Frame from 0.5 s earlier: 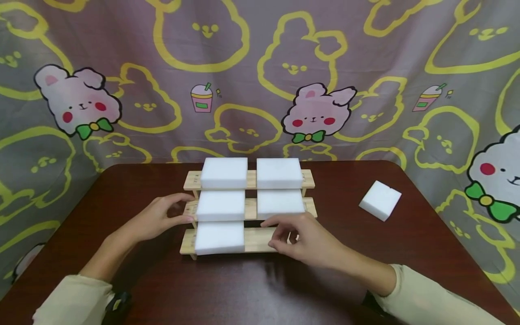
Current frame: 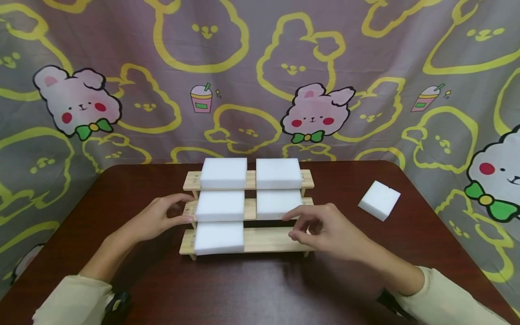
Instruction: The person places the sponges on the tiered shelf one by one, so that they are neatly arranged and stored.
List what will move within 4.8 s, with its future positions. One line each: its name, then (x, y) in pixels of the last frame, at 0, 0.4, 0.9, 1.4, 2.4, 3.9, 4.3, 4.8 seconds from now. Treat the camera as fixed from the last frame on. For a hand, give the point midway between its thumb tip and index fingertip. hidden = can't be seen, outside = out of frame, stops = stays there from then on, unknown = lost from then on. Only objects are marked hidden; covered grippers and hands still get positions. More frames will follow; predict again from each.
white rectangular sponge: (379, 200) (379, 200) (379, 200) (379, 200) (376, 199) (353, 204) (340, 202) (339, 202)
right hand: (286, 230) (308, 215) (331, 197) (356, 192) (382, 189) (368, 197) (359, 198) (351, 207)

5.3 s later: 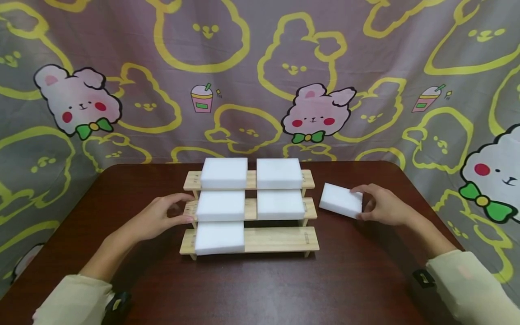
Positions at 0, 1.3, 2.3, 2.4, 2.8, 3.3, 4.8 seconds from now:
white rectangular sponge: (341, 200) (345, 197) (350, 200) (349, 201) (343, 211) (325, 224) (289, 240)
right hand: (355, 206) (360, 203) (366, 205) (365, 206) (361, 215) (344, 226) (306, 245)

